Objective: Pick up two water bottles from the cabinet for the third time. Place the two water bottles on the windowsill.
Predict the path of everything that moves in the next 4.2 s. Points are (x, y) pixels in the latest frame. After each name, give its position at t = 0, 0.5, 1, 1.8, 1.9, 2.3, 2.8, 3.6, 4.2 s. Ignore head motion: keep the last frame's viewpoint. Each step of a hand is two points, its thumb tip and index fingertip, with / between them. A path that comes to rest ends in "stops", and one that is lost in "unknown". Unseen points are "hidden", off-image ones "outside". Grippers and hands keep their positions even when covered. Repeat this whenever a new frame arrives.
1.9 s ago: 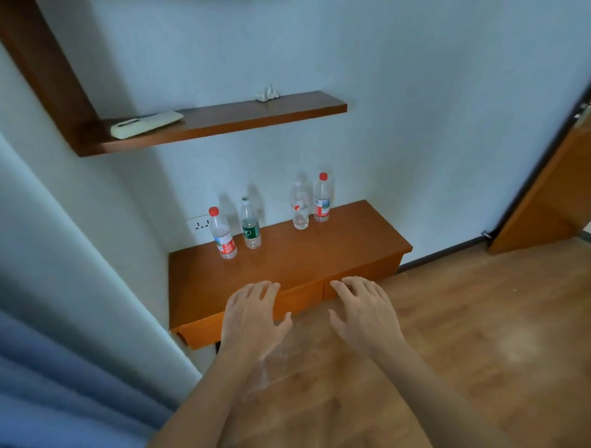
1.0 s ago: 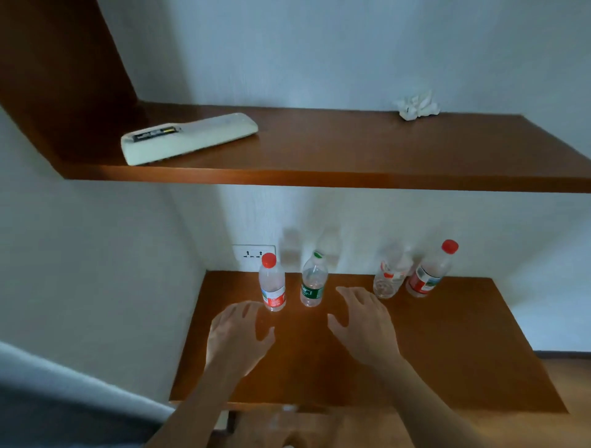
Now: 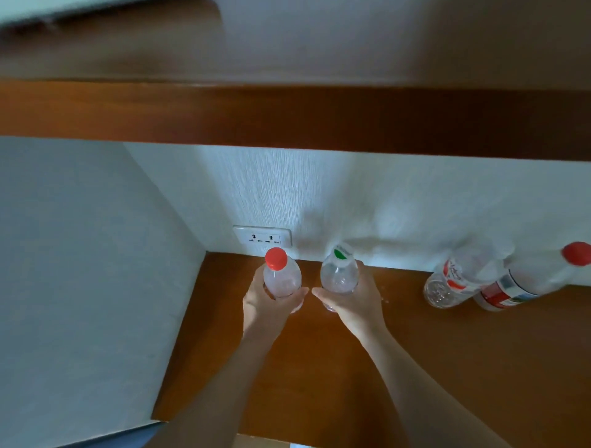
red-capped water bottle with red label: (283, 279) (281, 286) (241, 319) outside hidden hidden hidden hidden hidden
green-label water bottle: (339, 275) (377, 274) (357, 288) outside outside hidden hidden hidden hidden
left hand: (307, 289)/(272, 261) (314, 296)/(277, 259) (283, 323)/(235, 281) outside unknown
right hand: (309, 292)/(334, 264) (338, 282)/(372, 254) (308, 301)/(352, 260) outside outside unknown

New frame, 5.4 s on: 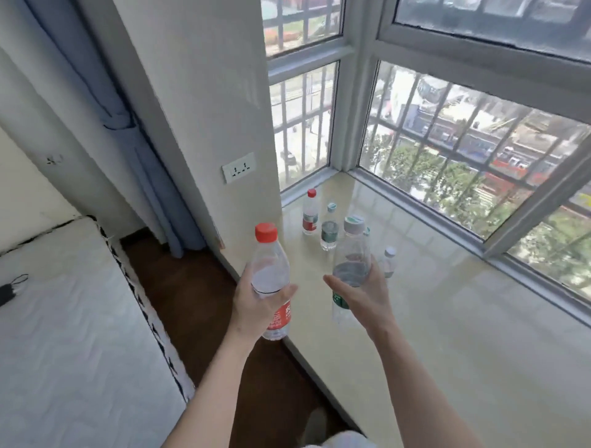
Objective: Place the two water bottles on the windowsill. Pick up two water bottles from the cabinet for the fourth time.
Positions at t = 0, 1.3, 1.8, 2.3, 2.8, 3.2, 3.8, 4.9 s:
red-capped water bottle with red label: (271, 282) (429, 293) (425, 296) (416, 299) (415, 301) (421, 297) (421, 297) hidden
green-label water bottle: (350, 269) (474, 318) (458, 311) (454, 322) (451, 324) (458, 320) stops
left hand: (298, 287)/(276, 261) (435, 315)/(424, 295) (431, 314)/(426, 296) (422, 320)/(414, 303) (408, 326)/(406, 302) (377, 335)/(379, 310) (469, 251)/(473, 217) outside
right hand: (323, 279)/(344, 259) (442, 324)/(464, 327) (434, 313)/(455, 318) (427, 326)/(445, 328) (420, 340)/(446, 339) (437, 369)/(459, 362) (517, 278)/(543, 264) unknown

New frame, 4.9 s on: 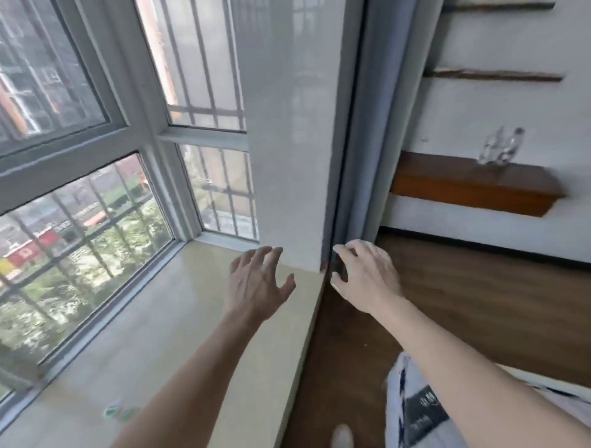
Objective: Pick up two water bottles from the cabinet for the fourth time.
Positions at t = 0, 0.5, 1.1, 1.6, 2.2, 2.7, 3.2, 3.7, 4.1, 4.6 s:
left hand: (292, 275)/(279, 248) (389, 235)/(380, 219) (421, 181)/(411, 174) (447, 153)/(444, 145) (507, 151)/(510, 145) (555, 145)/(554, 140) (533, 142)/(526, 137) (505, 141)/(497, 136) (497, 144)/(482, 139) (501, 146)/(485, 142)
right hand: (335, 274)/(338, 253) (419, 238)/(423, 222) (434, 189)/(439, 177) (450, 159)/(458, 151) (510, 159)/(523, 154) (566, 151)/(577, 146) (547, 147)/(552, 142) (528, 143)/(531, 139) (517, 143)/(522, 141) (502, 145)/(507, 146)

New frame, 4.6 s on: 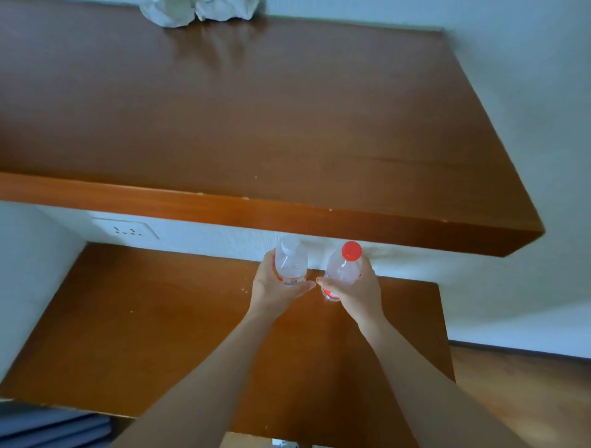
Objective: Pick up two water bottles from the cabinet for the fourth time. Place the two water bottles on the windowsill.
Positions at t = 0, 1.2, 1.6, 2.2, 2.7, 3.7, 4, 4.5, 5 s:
white-capped clear bottle with orange-red label: (291, 261) (267, 267) (216, 308) outside hidden hidden hidden hidden hidden
red-capped water bottle with red and white label: (343, 271) (357, 276) (322, 291) outside hidden hidden hidden hidden hidden
left hand: (313, 282)/(282, 249) (301, 265)/(263, 237) (253, 298)/(207, 278) outside unknown
right hand: (317, 278)/(345, 259) (328, 269)/(357, 244) (291, 296)/(313, 263) outside unknown

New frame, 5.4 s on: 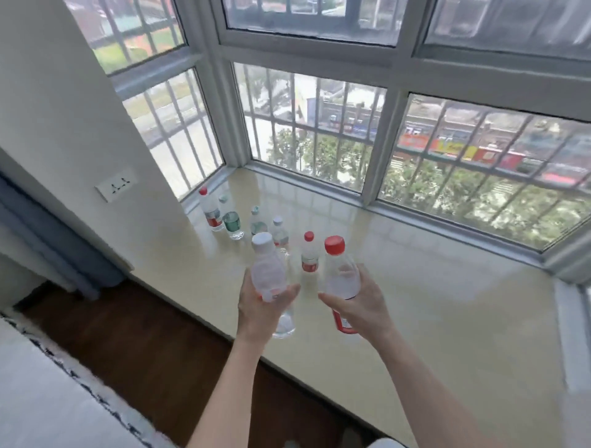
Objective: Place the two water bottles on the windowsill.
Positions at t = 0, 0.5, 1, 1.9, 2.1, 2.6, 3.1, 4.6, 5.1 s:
white-capped clear bottle with orange-red label: (271, 283) (361, 256) (380, 271) (372, 275) stops
red-capped water bottle with red and white label: (343, 285) (422, 277) (423, 304) (408, 297) (410, 297) (410, 296) (405, 294) (414, 305) (414, 305)
left hand: (300, 289)/(276, 268) (381, 269)/(368, 251) (391, 286)/(384, 271) (379, 290)/(371, 274) (382, 292)/(372, 275) (383, 292)/(369, 276) (385, 285)/(370, 263) (311, 276)/(297, 257) (317, 268)/(308, 249)
right hand: (319, 297)/(339, 275) (406, 274)/(425, 263) (405, 294)/(424, 288) (387, 292)/(406, 287) (388, 293)/(407, 290) (386, 295)/(407, 290) (390, 292)/(416, 280) (327, 295)/(346, 289) (321, 274)/(342, 272)

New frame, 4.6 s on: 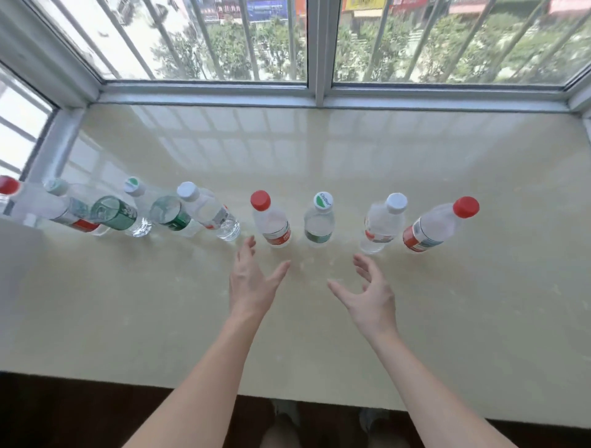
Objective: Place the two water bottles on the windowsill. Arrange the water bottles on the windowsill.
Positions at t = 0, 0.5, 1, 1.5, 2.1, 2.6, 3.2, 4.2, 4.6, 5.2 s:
left hand: (287, 263)/(251, 237) (289, 239)/(262, 211) (288, 241)/(272, 225) (283, 257)/(256, 231) (171, 253)/(142, 235) (155, 209)/(122, 177) (166, 213)/(154, 197) (176, 228)/(165, 204) (178, 229)/(165, 209) (136, 275)/(120, 252)
right hand: (327, 285)/(351, 258) (299, 243)/(329, 226) (304, 243)/(325, 232) (304, 256)/(332, 240) (193, 257)/(227, 222) (186, 215)/(203, 192) (187, 226)/(200, 192) (191, 226)/(214, 208) (192, 224)/(214, 207) (179, 281)/(215, 256)

